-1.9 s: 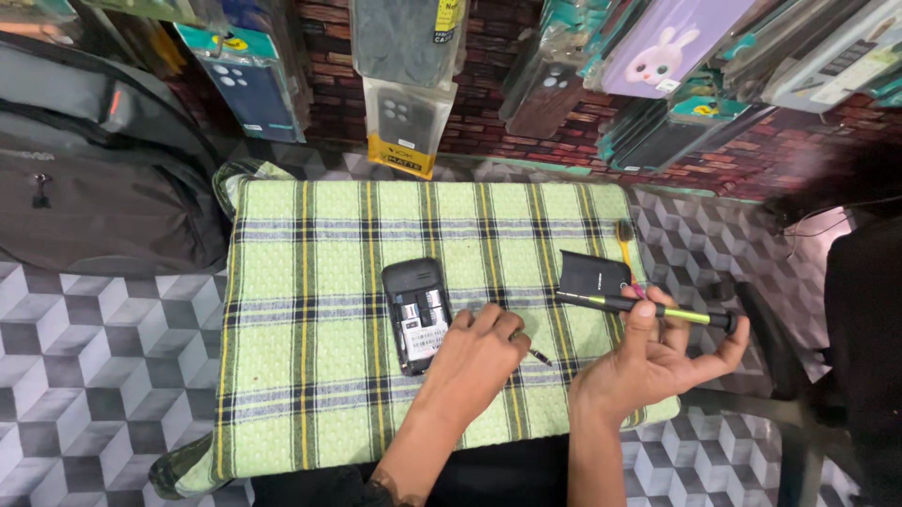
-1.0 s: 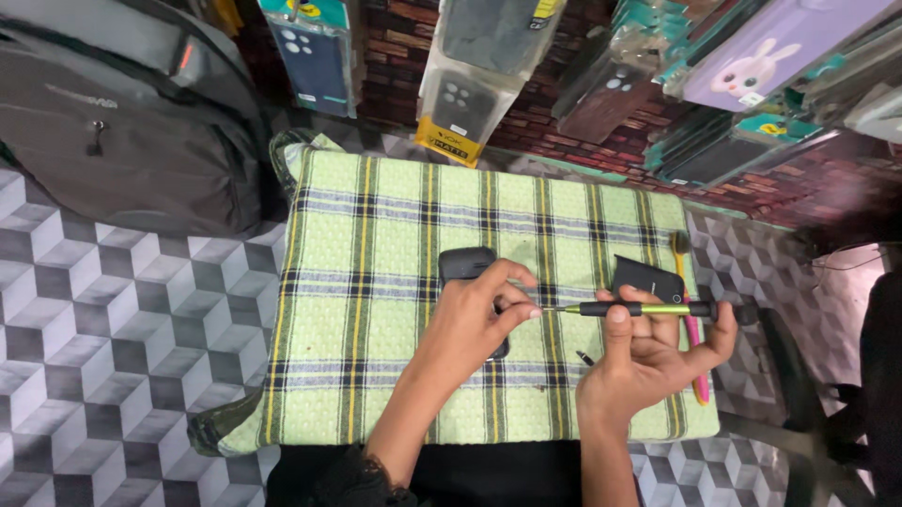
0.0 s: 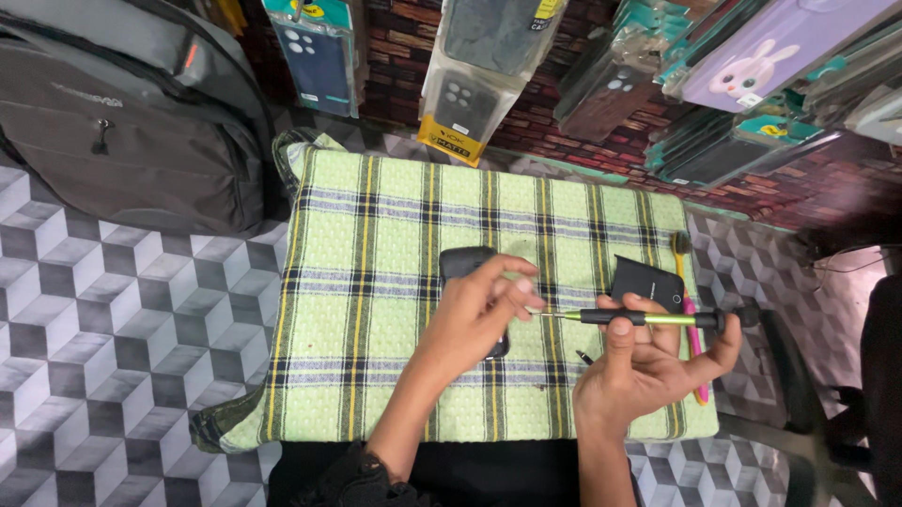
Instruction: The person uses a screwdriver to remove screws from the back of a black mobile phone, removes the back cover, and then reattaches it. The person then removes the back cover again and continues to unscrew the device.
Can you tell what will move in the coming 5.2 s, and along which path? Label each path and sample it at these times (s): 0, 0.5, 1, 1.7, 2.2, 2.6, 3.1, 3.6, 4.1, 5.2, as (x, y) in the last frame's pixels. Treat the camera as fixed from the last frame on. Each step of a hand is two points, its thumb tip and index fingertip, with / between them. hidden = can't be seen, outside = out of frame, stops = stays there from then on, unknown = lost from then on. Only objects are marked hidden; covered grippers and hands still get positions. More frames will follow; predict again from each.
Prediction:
black and green screwdriver: (641, 317) (513, 346) (514, 347) (512, 356) (512, 356) (507, 355) (507, 363) (508, 357) (508, 356) (508, 347)
left hand: (527, 281)/(532, 272) (401, 218)/(430, 221) (404, 218)/(429, 220) (403, 218)/(429, 218) (402, 218)/(426, 218) stops
right hand: (619, 315)/(723, 323) (488, 360)/(544, 332) (493, 357)/(546, 336) (495, 368)/(538, 347) (493, 368)/(542, 343) (485, 374)/(530, 353) (475, 372)/(536, 352) (487, 364)/(538, 350) (491, 373)/(533, 353) (490, 356)/(534, 335)

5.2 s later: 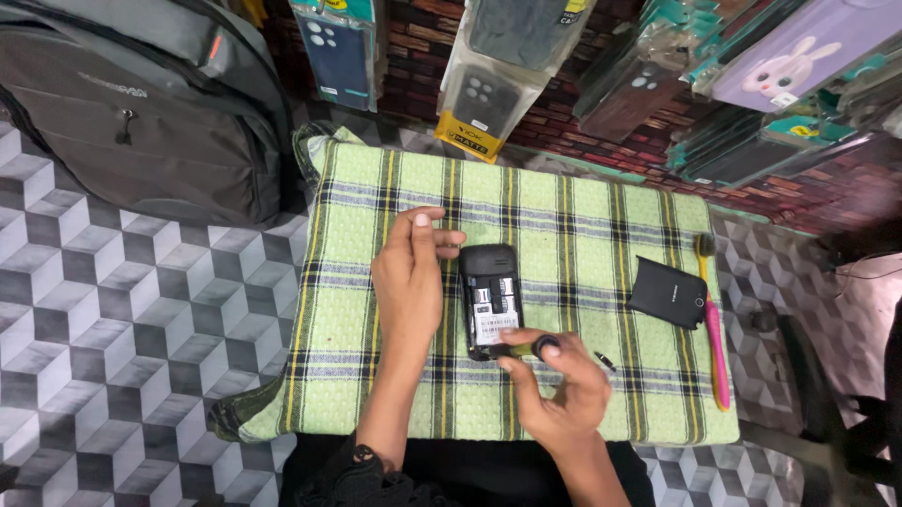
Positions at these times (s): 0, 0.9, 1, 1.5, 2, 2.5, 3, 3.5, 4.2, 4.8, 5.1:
black and green screwdriver: (526, 348) (528, 343) (526, 344) (635, 319) (639, 312) (760, 364) (689, 319) (677, 312) (687, 319) (714, 335) (679, 339)
black phone back cover: (668, 293) (668, 293) (668, 293) (668, 293) (668, 293) (668, 293) (668, 293) (659, 294) (652, 296) (661, 308) (614, 311)
left hand: (418, 214)/(439, 212) (422, 213)/(442, 211) (435, 221)/(443, 217) (482, 302)/(463, 244) (481, 286)/(458, 245) (492, 291)/(497, 228) (488, 287)/(489, 246) (482, 275)/(484, 245) (478, 272)/(482, 243) (477, 270)/(481, 241) (471, 267)/(476, 242)
right hand: (506, 356)/(552, 336) (505, 362)/(555, 336) (505, 354)/(553, 331) (622, 308)/(710, 315) (631, 299)/(701, 291) (791, 357)/(837, 356) (630, 323)/(703, 299) (621, 325)/(685, 287) (623, 325)/(694, 303) (651, 318)/(694, 296) (622, 314)/(654, 338)

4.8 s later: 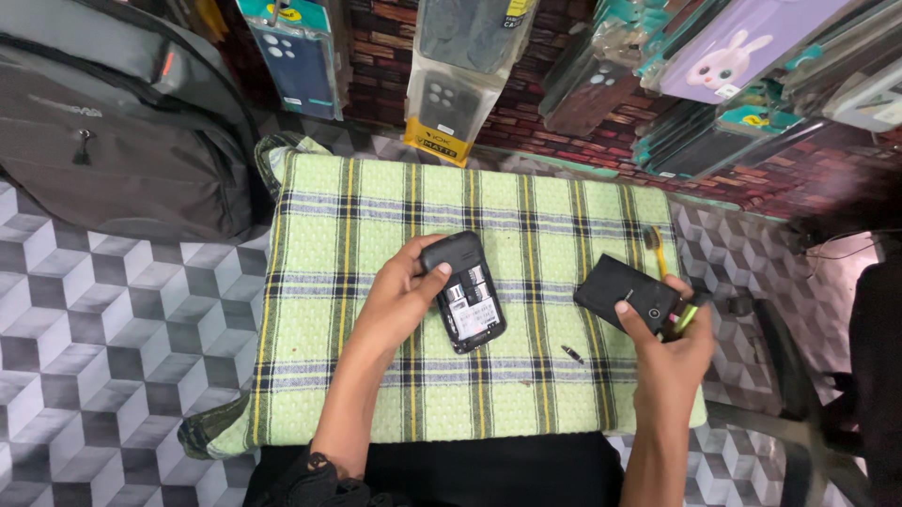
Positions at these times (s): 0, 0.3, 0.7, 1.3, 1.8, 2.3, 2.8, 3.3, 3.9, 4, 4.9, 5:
black and green screwdriver: (684, 320) (648, 326) (541, 330) (515, 325) (530, 327) (525, 323) (526, 318) (523, 324) (507, 323) stops
black phone back cover: (624, 296) (576, 302) (471, 314) (460, 306) (469, 309) (466, 307) (471, 303) (460, 300) stops
left hand: (448, 270)/(452, 241) (442, 267)/(447, 242) (441, 263)/(446, 241) (440, 263)/(449, 243) (438, 262)/(450, 244) (437, 262)/(448, 246) (458, 281)/(455, 243) (454, 290)/(448, 238) (426, 249)/(437, 236) (425, 248)/(438, 236) (429, 251)/(441, 241) (433, 253)/(443, 241)
right hand: (622, 307)/(663, 283) (592, 304)/(625, 326) (503, 315)/(516, 302) (489, 314)/(500, 302) (511, 310)/(510, 303) (504, 310)/(506, 301) (508, 305)/(507, 299) (488, 317)/(503, 298) (449, 340)/(498, 289) stops

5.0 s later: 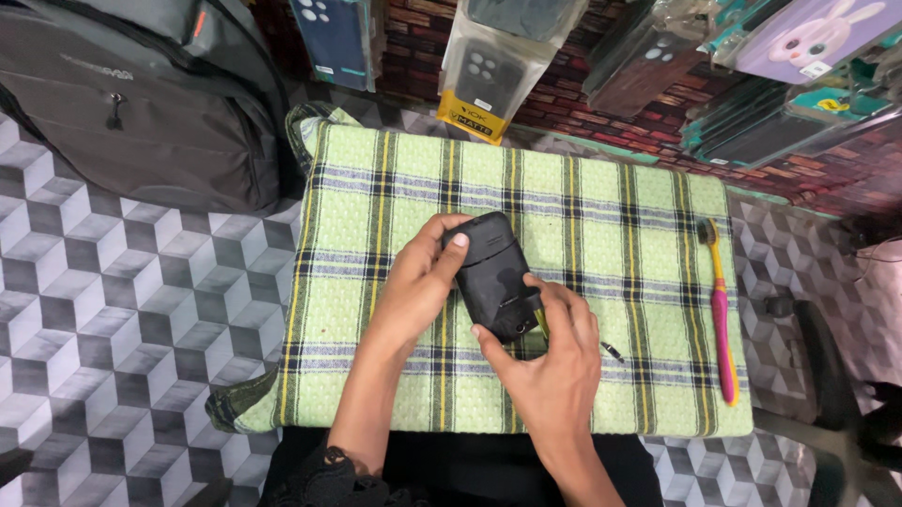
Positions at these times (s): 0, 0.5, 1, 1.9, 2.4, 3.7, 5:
black mobile phone: (492, 276) (492, 275) (490, 274) (498, 269) (470, 279) (483, 334) (508, 291)
black and green screwdriver: (540, 320) (540, 320) (534, 319) (536, 330) (515, 346) (547, 384) (550, 345)
black phone back cover: (499, 293) (499, 292) (497, 291) (503, 288) (472, 299) hidden hidden
left hand: (467, 238)/(476, 225) (480, 280)/(478, 226) (475, 279)/(478, 224) (468, 239)/(479, 230) (442, 229)/(460, 212) (455, 288)/(528, 247) (516, 280)/(514, 258)
right hand: (480, 332)/(533, 279) (480, 330)/(532, 279) (477, 331)/(529, 276) (481, 326)/(533, 278) (456, 356)/(493, 270) (526, 329)/(527, 340) (519, 318)/(546, 282)

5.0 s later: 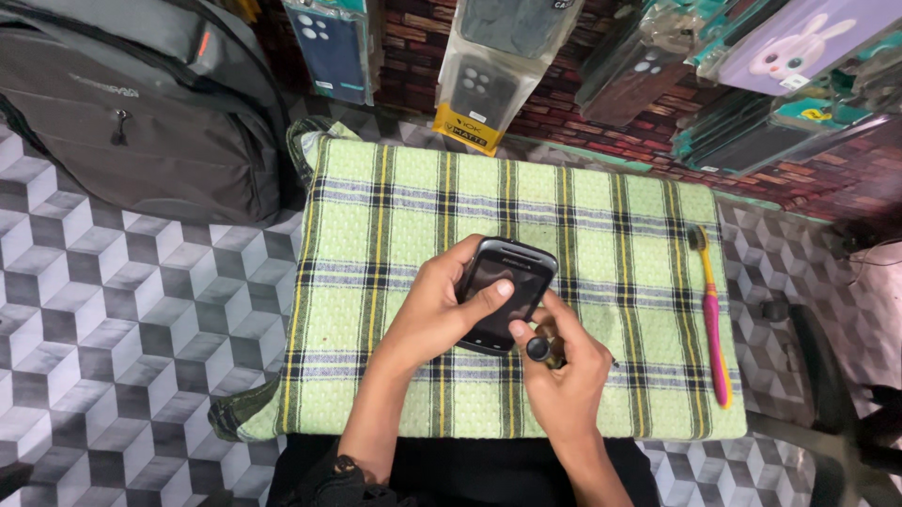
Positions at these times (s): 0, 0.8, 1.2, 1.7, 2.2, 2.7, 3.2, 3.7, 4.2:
black mobile phone: (505, 297) (471, 278) (464, 289) (469, 300) (470, 300) (474, 315) (470, 311) (448, 327) (449, 327)
black and green screwdriver: (547, 349) (521, 340) (531, 339) (652, 359) (648, 353) (576, 364) (647, 329) (604, 358) hidden
small black screwdriver bit: (608, 354) (608, 354) (608, 354) (609, 356) (601, 343) (540, 332) (611, 315) stops
left hand: (513, 286)/(510, 265) (456, 235)/(464, 224) (463, 235)/(470, 230) (474, 244)/(476, 242) (475, 245)/(476, 244) (466, 233)/(486, 265) (457, 228)/(477, 262) (446, 218)/(486, 260) (392, 231)/(488, 225)
right hand: (516, 323)/(542, 288) (492, 335)/(509, 297) (501, 337)/(513, 305) (619, 362)/(627, 339) (605, 354)/(613, 332) (553, 344)/(574, 310) (621, 329)/(647, 303) (570, 336)/(579, 318) (444, 406)/(464, 336)

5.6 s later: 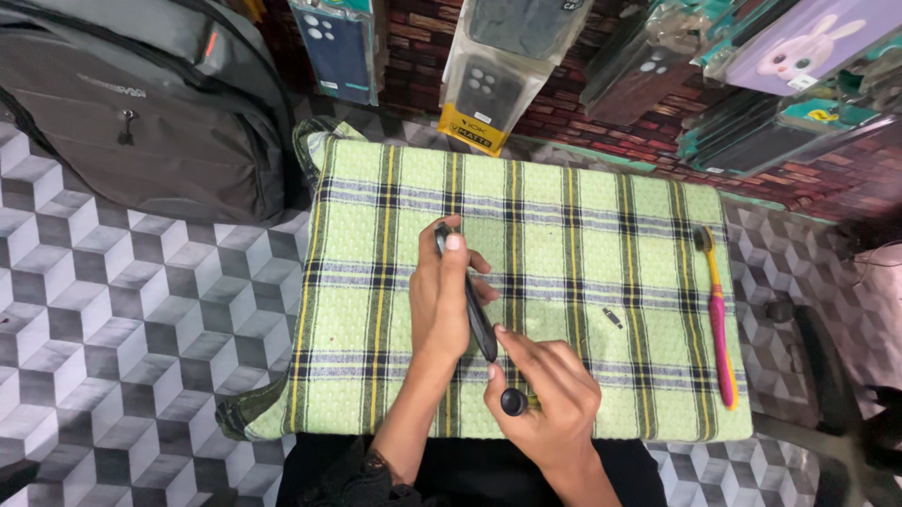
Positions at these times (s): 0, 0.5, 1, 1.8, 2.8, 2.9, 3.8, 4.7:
black mobile phone: (469, 299) (495, 300) (494, 298) (489, 308) (522, 316) (524, 316) (551, 327) (536, 323)
black and green screwdriver: (516, 400) (552, 400) (536, 394) (535, 401) (640, 383) (646, 383) (597, 363) (568, 374)
black phone back cover: hidden hidden hidden (498, 288) (561, 282) (565, 282) (567, 318) (536, 305)
left hand: (454, 235)/(460, 220) (483, 242)/(479, 221) (467, 241)/(478, 214) (447, 241)/(502, 206) (495, 243)/(537, 241) (497, 245)/(538, 242) (543, 310)/(579, 242) (489, 276)/(548, 242)
right hand: (499, 360)/(504, 327) (532, 362)/(539, 327) (549, 351)/(548, 307) (492, 395)/(530, 312) (620, 341)/(619, 299) (626, 341)/(625, 300) (525, 365)/(592, 289) (500, 359)/(571, 293)

